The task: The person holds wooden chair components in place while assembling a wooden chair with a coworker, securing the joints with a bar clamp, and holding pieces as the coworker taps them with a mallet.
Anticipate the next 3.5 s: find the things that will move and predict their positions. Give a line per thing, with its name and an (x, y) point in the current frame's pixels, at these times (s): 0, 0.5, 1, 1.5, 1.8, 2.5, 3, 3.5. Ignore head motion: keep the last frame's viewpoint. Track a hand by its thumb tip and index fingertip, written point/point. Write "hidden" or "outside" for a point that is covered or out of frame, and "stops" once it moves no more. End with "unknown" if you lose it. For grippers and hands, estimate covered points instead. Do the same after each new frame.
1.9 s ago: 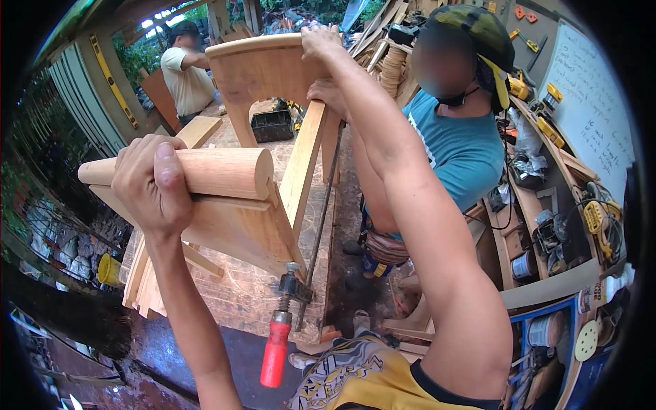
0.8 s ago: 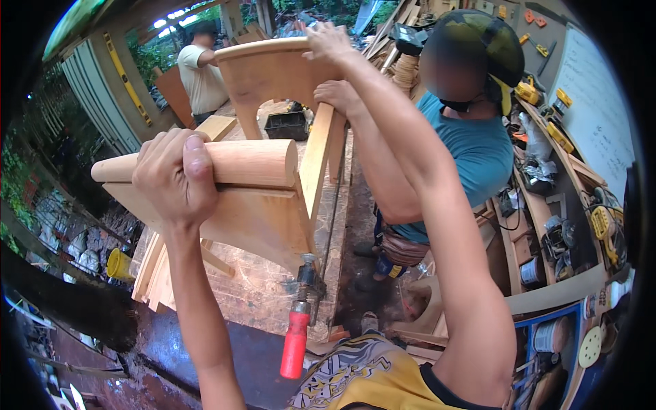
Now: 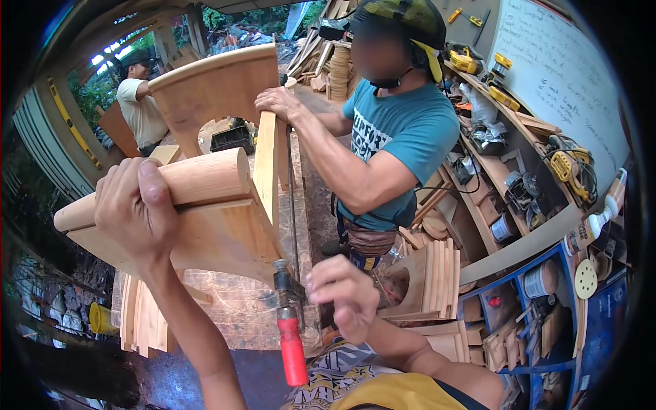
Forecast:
left hand: (149, 157)/(152, 170) (145, 157)/(150, 167) (158, 147)/(161, 168) (161, 146)/(163, 167) (162, 145)/(164, 167) (162, 148)/(166, 163) (154, 146)/(160, 163) (155, 146)/(157, 165)
right hand: (340, 312)/(313, 296) (276, 393)/(274, 379) (274, 382)/(279, 375) (272, 373)/(285, 371) (273, 373)/(284, 371) (272, 374)/(279, 370) stops

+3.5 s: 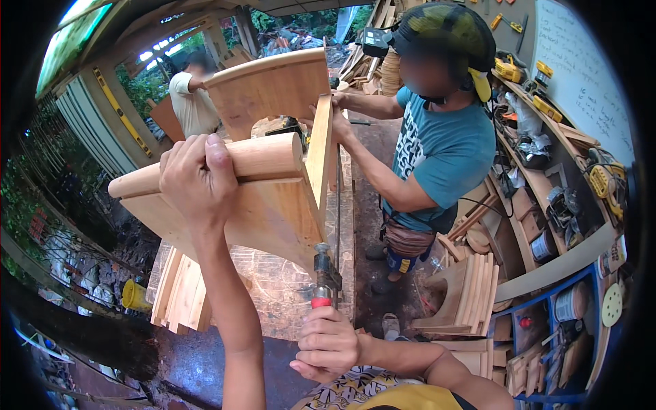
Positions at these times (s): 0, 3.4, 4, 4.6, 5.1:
wooden chair frame: (246, 210) (232, 219) (194, 207) (228, 235) (242, 214)
left hand: (215, 133)/(216, 151) (230, 134)/(227, 145) (234, 135)/(232, 146) (231, 146)/(228, 157) (225, 144)/(224, 153)

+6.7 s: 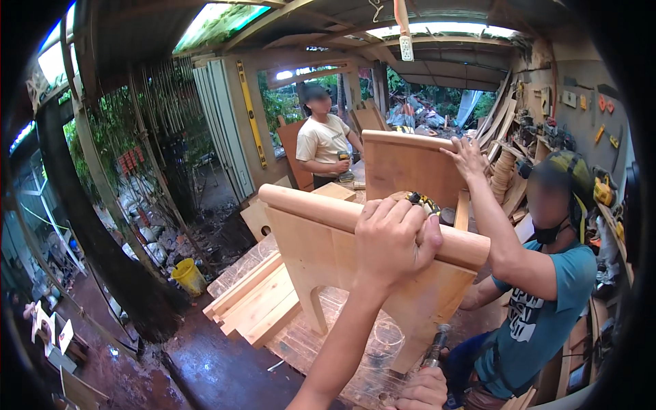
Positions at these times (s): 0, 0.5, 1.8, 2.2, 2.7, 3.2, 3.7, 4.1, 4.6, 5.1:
wooden chair frame: (351, 261) (351, 258) (349, 259) (353, 257) (386, 285) (400, 277) (405, 275) (401, 281) (401, 278) (405, 277)
left hand: (433, 215)/(418, 221) (431, 214)/(417, 220) (436, 218)/(424, 222) (443, 210)/(427, 220) (422, 205)/(412, 212) (403, 206)/(395, 209) (419, 211)/(410, 213) stops
right hand: (388, 402)/(399, 404) (390, 403)/(401, 406) outside/(406, 396) outside/(420, 408) (377, 409)/(383, 405) (380, 389)/(388, 390) (390, 388)/(395, 390) (383, 393)/(391, 395) stops

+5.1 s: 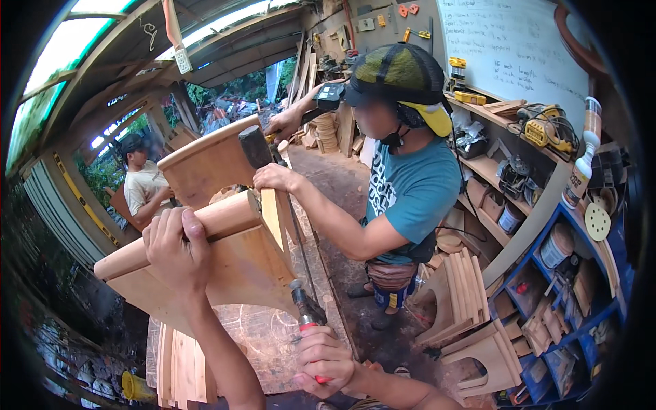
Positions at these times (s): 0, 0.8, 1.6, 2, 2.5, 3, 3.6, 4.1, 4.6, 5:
wooden chair frame: (223, 269) (223, 270) (178, 288) (173, 284) (175, 289) (210, 284) (211, 287) (219, 285) (174, 292) (176, 287)
bar clamp with red handle: (303, 300) (306, 301) (294, 309) (288, 304) (293, 306) (297, 302) (288, 305) (309, 298) (292, 295) (300, 290)
left hand: (189, 209)/(190, 216) (194, 209)/(194, 214) (205, 205)/(204, 215) (206, 206)/(203, 214) (207, 207)/(205, 212) (199, 210)/(197, 208) (194, 208)/(195, 214) (202, 205)/(206, 211) (198, 206)/(199, 218) (203, 205)/(206, 210)
right hand: (296, 371)/(305, 369) (300, 371)/(308, 370) (310, 369)/(320, 364) (311, 367)/(319, 362) (311, 373)/(320, 365) (303, 368)/(314, 365) (384, 301)/(404, 209) (308, 374)/(324, 371) (304, 373)/(315, 370) (317, 371)/(327, 369)

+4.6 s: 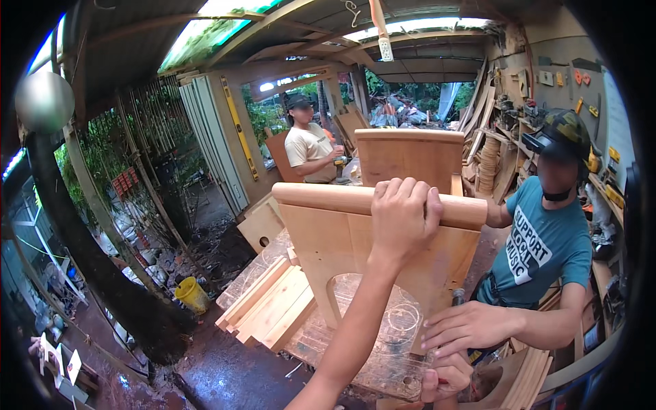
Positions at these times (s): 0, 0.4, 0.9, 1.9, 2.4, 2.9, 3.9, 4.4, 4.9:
wooden chair frame: (364, 246) (369, 243) (370, 240) (371, 239) (370, 242) (404, 257) (403, 265) (370, 246) (372, 245)
right hand: (425, 370)/(431, 372) (433, 373)/(437, 376) (439, 371)/(444, 370) (436, 372)/(438, 371) (434, 372)/(437, 372) (429, 377)/(426, 372) (434, 371)/(434, 372) stops

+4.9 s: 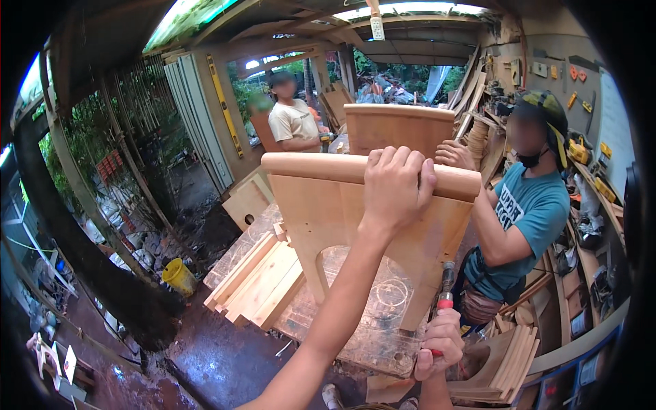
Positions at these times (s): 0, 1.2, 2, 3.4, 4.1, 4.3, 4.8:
wooden chair frame: (356, 215) (360, 216) (397, 227) (399, 230) (402, 219) stops
left hand: (428, 161)/(418, 166) (430, 165)/(424, 170) (418, 158)/(411, 163) (422, 158)/(415, 162) (405, 153)/(397, 154) stops
right hand: (421, 347)/(426, 343) (423, 341)/(428, 345) (405, 365)/(414, 354) (404, 373)/(403, 377) (397, 359)/(399, 361) (397, 360)/(401, 357) (402, 337)/(436, 309)

